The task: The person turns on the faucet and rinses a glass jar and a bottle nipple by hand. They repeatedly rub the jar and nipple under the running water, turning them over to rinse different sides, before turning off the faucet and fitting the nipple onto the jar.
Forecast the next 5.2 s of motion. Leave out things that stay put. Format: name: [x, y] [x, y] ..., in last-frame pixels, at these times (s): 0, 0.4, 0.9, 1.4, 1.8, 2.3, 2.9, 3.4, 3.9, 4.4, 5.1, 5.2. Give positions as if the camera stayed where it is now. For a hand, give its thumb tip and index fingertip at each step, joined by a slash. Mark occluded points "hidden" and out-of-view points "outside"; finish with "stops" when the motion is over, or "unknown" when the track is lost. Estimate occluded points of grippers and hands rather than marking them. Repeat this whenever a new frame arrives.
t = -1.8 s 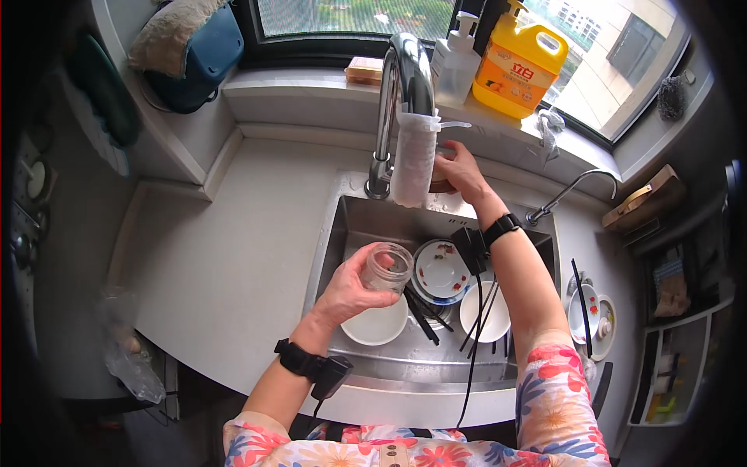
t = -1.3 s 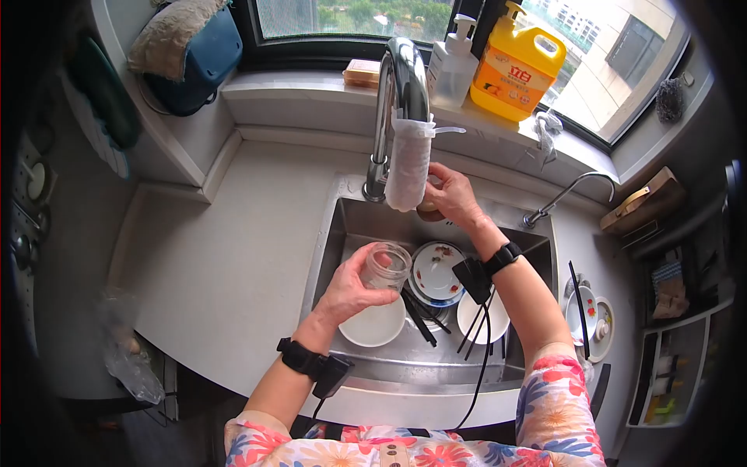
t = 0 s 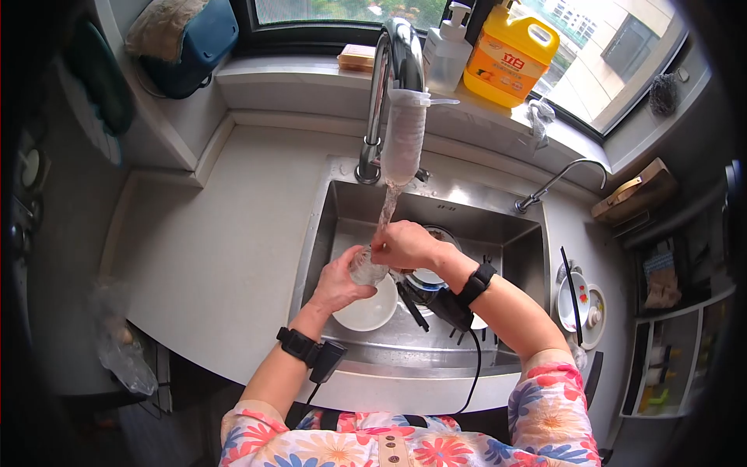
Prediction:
clear glass jar: [368, 267] [371, 268] [372, 262] [368, 266] [365, 270] [368, 274] [359, 276] [374, 279] [357, 279] [363, 273] [371, 265] [371, 266]
bottle nipple with brown collar: [394, 264] [401, 263] [410, 245] [381, 254] [374, 254] [382, 256] [381, 260] [399, 313] [377, 265] [370, 272] [392, 267] [397, 267]
left hand: [375, 291]/[363, 249] [377, 292]/[368, 252] [382, 286]/[372, 247] [376, 288]/[363, 251] [369, 292]/[354, 252] [373, 295]/[361, 253] [366, 297]/[353, 258] [375, 301]/[376, 260] [362, 299]/[348, 261] unknown
right hand: [374, 262]/[382, 258] [371, 248]/[384, 249] [418, 220]/[404, 228] [380, 239]/[372, 242] [384, 240]/[365, 249] [390, 236]/[379, 243] [382, 240]/[375, 245] [381, 310]/[370, 308] [388, 242]/[370, 247] [382, 253]/[364, 257] [398, 247]/[382, 255] [405, 245]/[391, 256]

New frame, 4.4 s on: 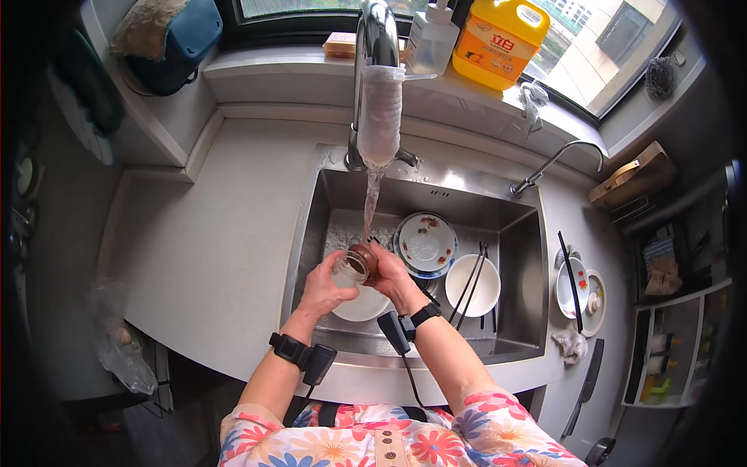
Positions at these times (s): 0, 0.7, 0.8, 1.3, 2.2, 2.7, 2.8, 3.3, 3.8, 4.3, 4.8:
clear glass jar: [354, 262] [362, 253] [362, 254] [353, 285] [362, 258] [365, 258] [364, 258] [364, 258] [365, 266] [367, 252] [374, 254]
bottle nipple with brown collar: [363, 260] [385, 255] [389, 255] [366, 260] [376, 255] [381, 249] [380, 249] [388, 237] [399, 217] [412, 196] [398, 213]
right hand: [374, 241]/[356, 246] [390, 234]/[374, 243] [397, 232]/[383, 244] [374, 237]/[359, 252] [379, 238]/[368, 243] [386, 230]/[376, 238] [385, 229]/[374, 239] [386, 227]/[386, 229] [389, 273]/[374, 242] [406, 217]/[415, 177] [401, 229]/[393, 181]

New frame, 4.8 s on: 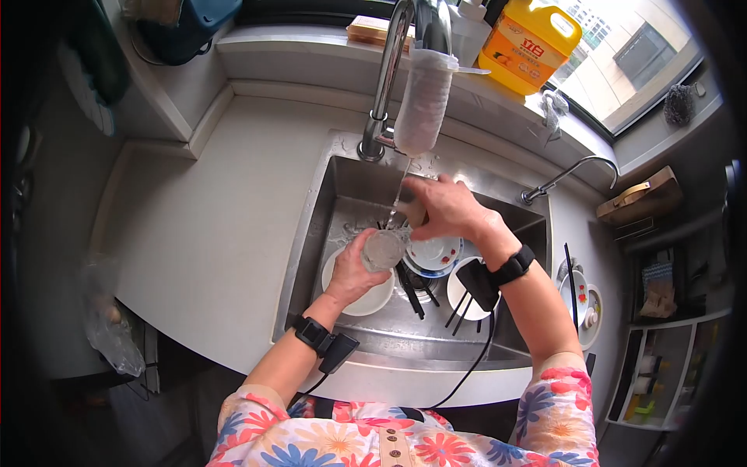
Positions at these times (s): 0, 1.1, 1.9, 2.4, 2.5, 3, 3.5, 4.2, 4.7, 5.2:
clear glass jar: [383, 250] [395, 279] [426, 313] [441, 312] [447, 312] [469, 319] [452, 308] [438, 302] [438, 312] [440, 319]
bottle nipple with brown collar: [412, 210] [444, 243] [445, 281] [461, 284] [470, 281] [492, 280] [478, 296] [460, 315] [445, 324] [454, 324]
left hand: [388, 272]/[372, 229] [396, 304]/[396, 261] [433, 317]/[442, 294] [449, 308]/[453, 300] [458, 306]/[462, 298] [466, 318]/[485, 304] [454, 314]/[464, 282] [439, 323]/[448, 286] [425, 329]/[432, 297] [425, 336]/[438, 303]
right hand: [414, 226]/[410, 176] [455, 232]/[445, 221] [452, 286]/[446, 262] [470, 284]/[455, 269] [477, 283]/[464, 270] [501, 293]/[492, 263] [490, 298]/[471, 277] [454, 307]/[448, 305] [433, 312]/[435, 312] [442, 312]/[446, 319]

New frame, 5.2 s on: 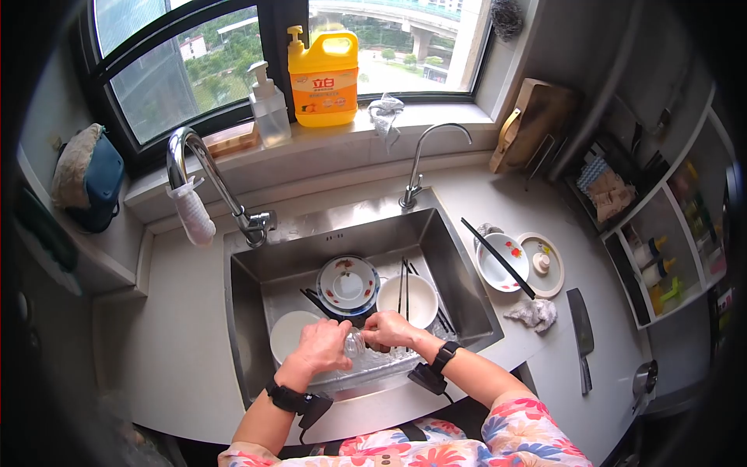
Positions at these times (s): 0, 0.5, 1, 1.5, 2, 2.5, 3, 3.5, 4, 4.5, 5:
clear glass jar: [353, 344] [311, 334] [341, 352] [320, 356] [298, 361] [273, 362] [265, 338] [252, 305] [253, 290] [255, 293] [257, 297]
bottle nipple with brown collar: [378, 343] [398, 322] [369, 327] [354, 343] [333, 346] [311, 339] [306, 291] [285, 238] [295, 233] [294, 238] [293, 239]
chrome faucet lever: [267, 219] [267, 219] [267, 219] [267, 219] [267, 219] [267, 219] [267, 219] [275, 223] [290, 221] stops
left hand: [345, 363]/[345, 332] [307, 348]/[305, 322] [345, 371]/[344, 333] [323, 371]/[329, 337] [299, 379]/[305, 341] [270, 384]/[282, 338] [265, 359]/[270, 316] [256, 322]/[254, 283] [265, 307]/[252, 271] unknown
right hand: [359, 338]/[369, 342] [385, 307]/[385, 308] [376, 307]/[359, 317] [364, 316]/[341, 340] [333, 317]/[320, 342] [312, 306]/[294, 337] [292, 282]/[303, 284] [284, 245]/[268, 221] [292, 246]/[283, 214] [286, 250]/[289, 223] [284, 251]/[290, 230]

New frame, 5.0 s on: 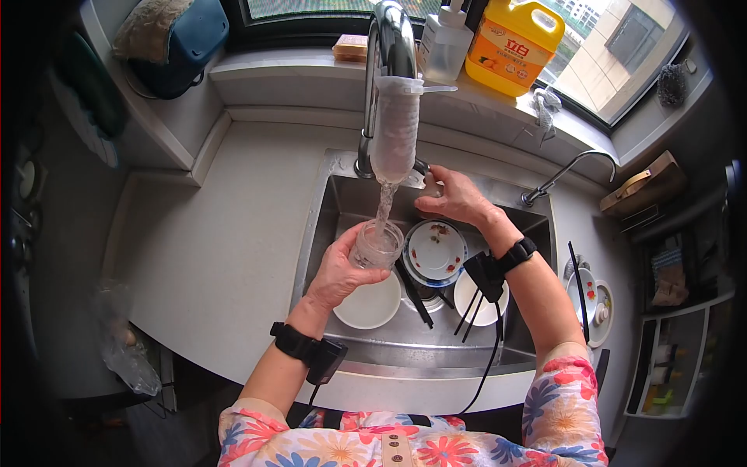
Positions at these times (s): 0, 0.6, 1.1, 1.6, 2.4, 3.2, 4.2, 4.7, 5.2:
clear glass jar: [376, 248] [382, 247] [408, 293] [403, 314] [439, 326] [454, 343] [462, 325] [453, 341] [437, 339]
bottle nipple with brown collar: [431, 193] [412, 187] [424, 283] [422, 304] [473, 298] [479, 329] [461, 314] [447, 339] [452, 347]
chrome faucet lever: [421, 168] [411, 165] [397, 157] stops
left hand: [392, 275]/[383, 226] [393, 276]/[386, 228] [409, 319]/[412, 274] [414, 345]/[422, 301] [436, 352]/[448, 313] [452, 361]/[464, 336] [469, 336]/[468, 315] [441, 361]/[452, 324] [422, 354]/[431, 323]
right hand: [419, 203]/[427, 180] [405, 202]/[407, 165] [399, 304]/[401, 266] [411, 331]/[407, 277] [476, 307]/[476, 275] [470, 348]/[467, 311] [469, 297]/[452, 299] [447, 314]/[428, 320] [442, 327]/[438, 337]

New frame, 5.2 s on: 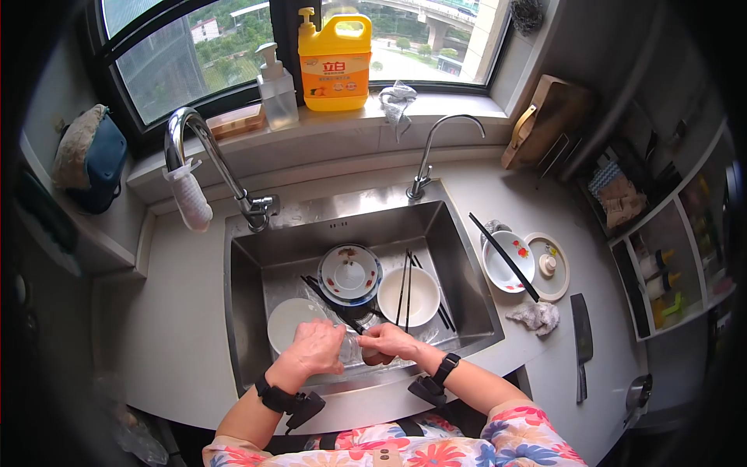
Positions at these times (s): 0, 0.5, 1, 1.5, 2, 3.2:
clear glass jar: [347, 348] [323, 345] [302, 338] [308, 342] [310, 346] [258, 407]
bottle nipple with brown collar: [376, 353] [386, 333] [416, 318] [424, 314] [420, 315] [366, 348]
left hand: [337, 365]/[336, 336] [320, 364]/[316, 333] [303, 361]/[293, 328] [311, 363]/[302, 327] [318, 370]/[306, 328] [269, 421]/[249, 386]
right hand: [355, 337]/[361, 348] [378, 339]/[372, 326] [405, 333]/[416, 308] [411, 335]/[423, 306] [411, 328]/[410, 308] [355, 368]/[363, 334]

